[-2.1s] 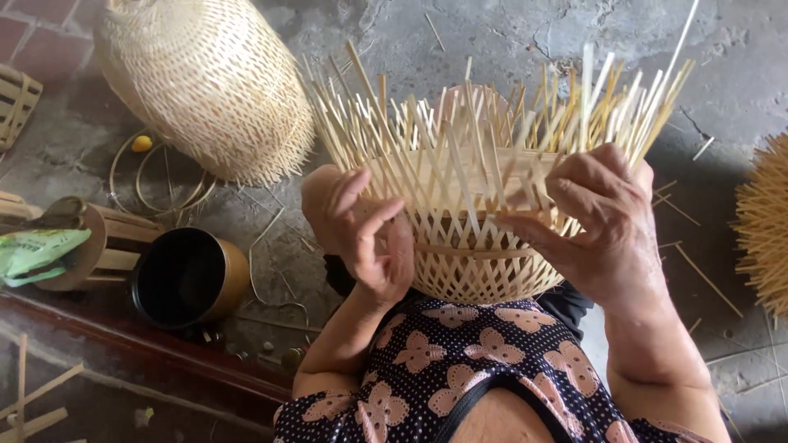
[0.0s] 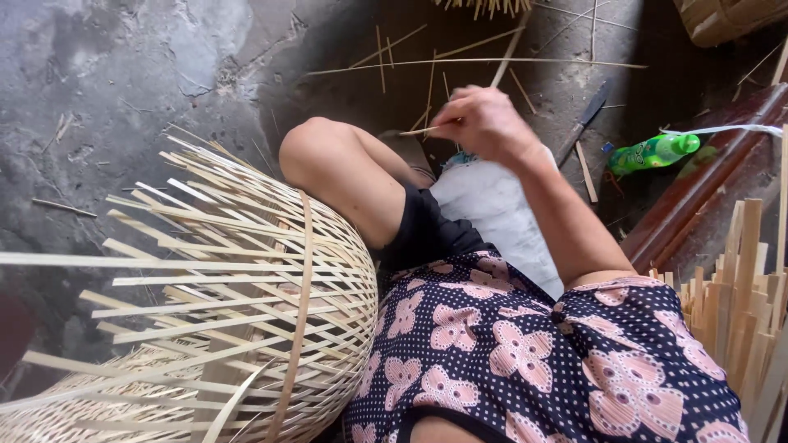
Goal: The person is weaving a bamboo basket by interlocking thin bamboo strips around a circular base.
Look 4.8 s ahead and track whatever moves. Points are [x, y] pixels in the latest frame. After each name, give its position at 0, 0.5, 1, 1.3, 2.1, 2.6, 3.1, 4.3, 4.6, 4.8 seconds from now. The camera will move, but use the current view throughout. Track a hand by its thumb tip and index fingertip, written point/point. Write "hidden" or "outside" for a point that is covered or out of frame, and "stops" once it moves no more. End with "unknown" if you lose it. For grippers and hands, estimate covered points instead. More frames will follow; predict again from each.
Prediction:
partly woven bamboo basket: hidden [250, 319] [214, 392] outside outside outside outside outside outside outside
long thin bamboo strip: [505, 62] [473, 134] [340, 200] [238, 388] [240, 417] outside [246, 412] [233, 430] [227, 344] [247, 312]
right hand: [436, 134]/[437, 122] [208, 416]/[193, 404] outside outside [261, 375]/[248, 379] [253, 380]/[232, 387] [260, 379]/[242, 384] [254, 384]/[235, 391] [254, 379]/[240, 393] [260, 408]/[240, 410]

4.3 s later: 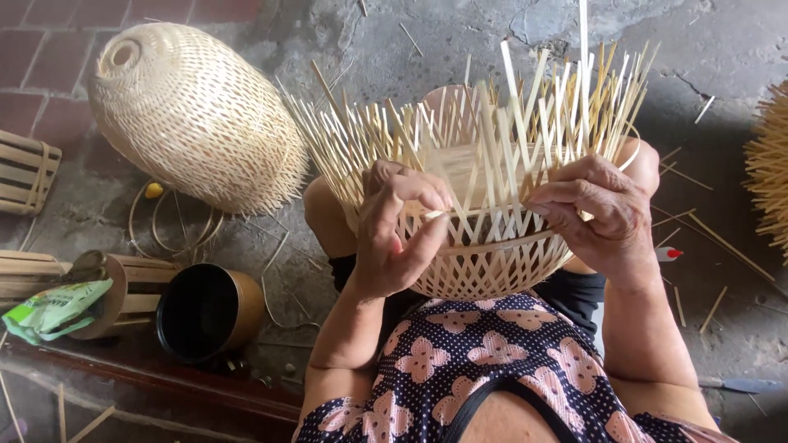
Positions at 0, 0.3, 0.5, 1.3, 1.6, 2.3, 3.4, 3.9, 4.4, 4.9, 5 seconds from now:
partly woven bamboo basket: [474, 197] [482, 199] [492, 199] [479, 198] [481, 187] [482, 182] [485, 182] [485, 186] [489, 200] [485, 192] [487, 192]
long thin bamboo strip: [529, 204] [623, 167] [646, 171] [619, 173] [620, 171] [674, 230] [674, 264] [667, 186] [673, 179] [571, 208] [569, 210]
left hand: [450, 212]/[440, 209] [470, 196]/[468, 189] [474, 199]/[457, 185] [481, 189]/[464, 151] [493, 196]/[489, 194] [529, 215]/[523, 210] [526, 219]/[517, 211] [514, 218]/[508, 216] [482, 235]/[480, 216] [486, 229]/[483, 210] [487, 231]/[481, 210]
right hand: [532, 206]/[536, 193] [524, 205]/[521, 199] [524, 219]/[527, 203] [521, 209]/[526, 195] [519, 210]/[524, 196] [573, 206]/[600, 168] [595, 212]/[590, 200] [591, 197]/[616, 173] [568, 211]/[583, 208] [569, 211]/[587, 213] [571, 209]/[591, 213]

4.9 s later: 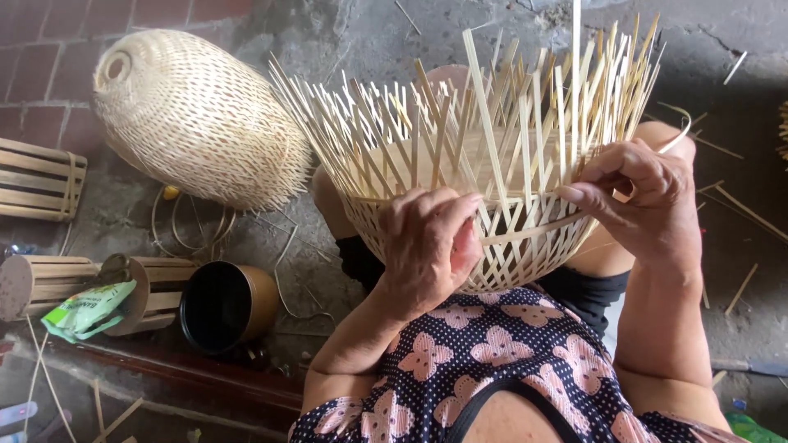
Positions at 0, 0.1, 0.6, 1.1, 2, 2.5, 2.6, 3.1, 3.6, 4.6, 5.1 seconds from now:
partly woven bamboo basket: [474, 178] [476, 178] [484, 182] [472, 195] [472, 193] [478, 190] [476, 192] [476, 187] [485, 186] [478, 179] [481, 190]
long thin bamboo strip: [566, 188] [564, 191] [561, 189] [563, 206] [562, 198] [554, 197] [553, 199] [554, 193] [552, 190] [542, 193] [586, 188]
left hand: [477, 216]/[468, 197] [479, 218]/[467, 197] [467, 191]/[448, 163] [439, 233]/[425, 224] [432, 218]/[437, 208] [459, 186]/[440, 152] [472, 198]/[463, 176] [466, 207]/[450, 205] [488, 195]/[472, 163] [526, 202]/[519, 194] [421, 201]/[349, 182]
right hand: [565, 192]/[584, 192] [565, 189]/[587, 192] [563, 189]/[584, 189] [569, 206]/[589, 205] [563, 196]/[585, 202] [556, 196]/[576, 201] [556, 199]/[577, 199] [553, 191]/[576, 197] [552, 188]/[575, 195] [551, 193]/[578, 195] [637, 214]/[635, 213]

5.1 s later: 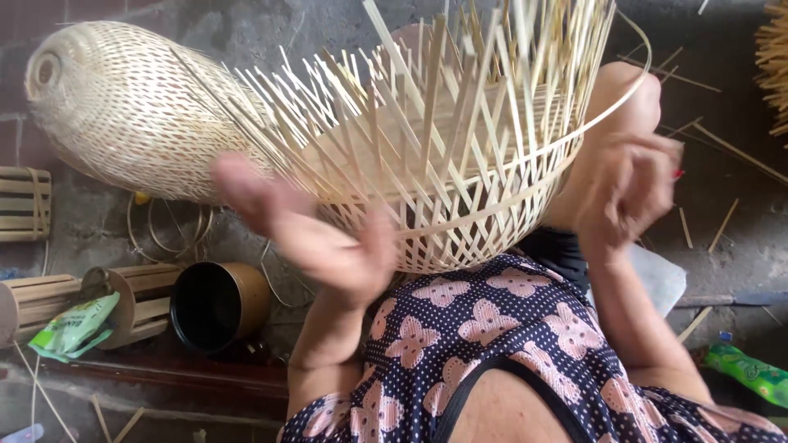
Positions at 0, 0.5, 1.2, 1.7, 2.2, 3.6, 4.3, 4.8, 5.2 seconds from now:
partly woven bamboo basket: [437, 166] [421, 175] [420, 178] [408, 176] [400, 179] [420, 174] stops
long thin bamboo strip: [554, 144] [548, 149] [598, 156] [598, 201] [584, 241] [535, 155] [530, 161] stops
left hand: [369, 191]/[270, 190] [247, 187]/[289, 161] [443, 212]/[431, 194] [448, 210]/[431, 204] [452, 211]/[434, 205] [397, 228]/[371, 209] [397, 209]/[365, 178] [395, 191]/[357, 174] [400, 184]/[362, 151]
right hand: [609, 166]/[607, 164] [587, 163]/[589, 110] [500, 177]/[523, 104] [464, 187]/[472, 119] [439, 198]/[429, 151] [526, 161]/[552, 153] [524, 168]/[551, 165] [518, 170]/[543, 166] [516, 167]/[544, 164]

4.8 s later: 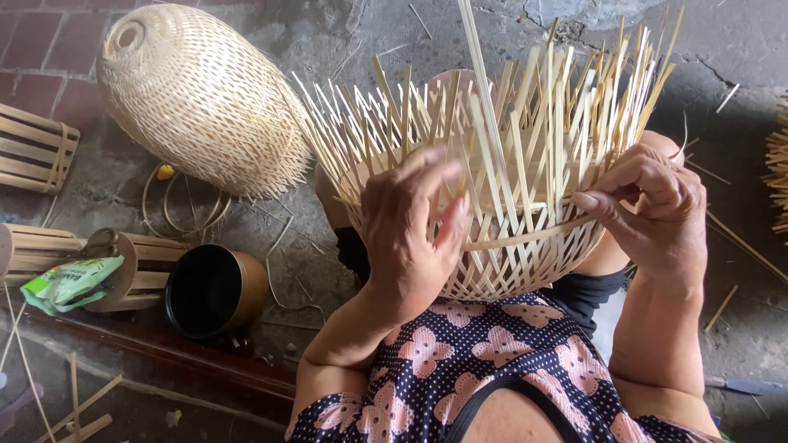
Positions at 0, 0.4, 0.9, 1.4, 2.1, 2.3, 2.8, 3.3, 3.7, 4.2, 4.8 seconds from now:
partly woven bamboo basket: [486, 185] [486, 184] [490, 188] [479, 190] [497, 185] [493, 185] [491, 185] [488, 178] [486, 175] [503, 190] [478, 190]
long thin bamboo strip: [574, 199] [574, 197] [579, 199] [559, 207] [570, 198] [570, 198] [566, 198] [564, 199] [562, 200] [605, 195] [598, 192]
left hand: [462, 193]/[445, 163] [464, 188]/[453, 145] [450, 198]/[441, 197] [483, 205]/[473, 185] [495, 187]/[480, 136] [517, 201]/[483, 161] [528, 196]/[517, 178] [545, 193]/[532, 154] [544, 197]/[535, 166] [444, 199]/[392, 171] [321, 186]/[350, 158]
right hand: [573, 202]/[598, 203] [571, 199]/[598, 202] [580, 200]/[604, 203] [572, 194]/[596, 196] [571, 198]/[599, 199] [571, 198]/[599, 199] [567, 197]/[597, 199] [565, 198]/[597, 200] [562, 201]/[591, 201] [641, 198]/[649, 210] [643, 214]/[649, 170]

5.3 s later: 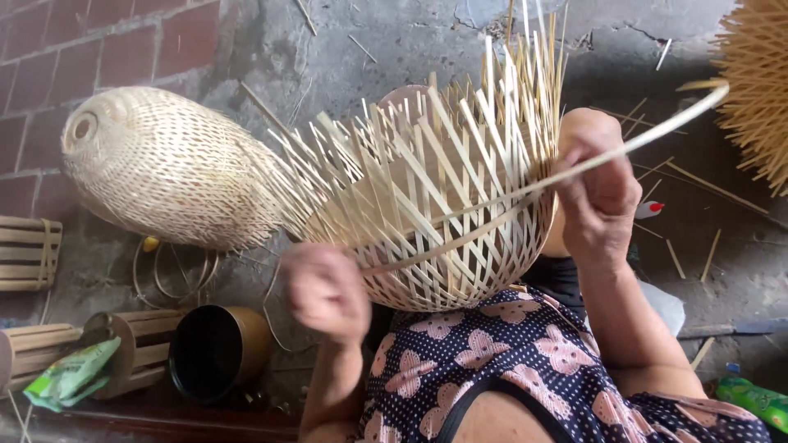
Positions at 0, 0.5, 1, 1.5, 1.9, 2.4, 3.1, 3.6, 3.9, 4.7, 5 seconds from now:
long thin bamboo strip: [560, 176] [574, 227] [578, 263] [564, 199] [522, 179] [505, 203] [523, 188] [520, 179] [525, 187] [517, 183] [515, 185]
left hand: [337, 268]/[333, 258] [454, 235]/[441, 226] [459, 237]/[444, 231] [454, 230]/[442, 222] [443, 227]/[431, 229] [443, 240]/[432, 230] [456, 395]/[412, 280] [465, 387]/[411, 274] [453, 377]/[402, 264] [451, 318]/[409, 262] [414, 215]/[382, 187]
right hand: [570, 164]/[586, 123] [468, 195]/[481, 160] [451, 222]/[480, 201] [465, 266]/[468, 253] [525, 175]/[531, 166] [512, 195]/[518, 193] [519, 186]/[537, 187] [517, 181]/[531, 181] [524, 189]/[539, 192] [517, 182]/[535, 187] [518, 183]/[531, 183]

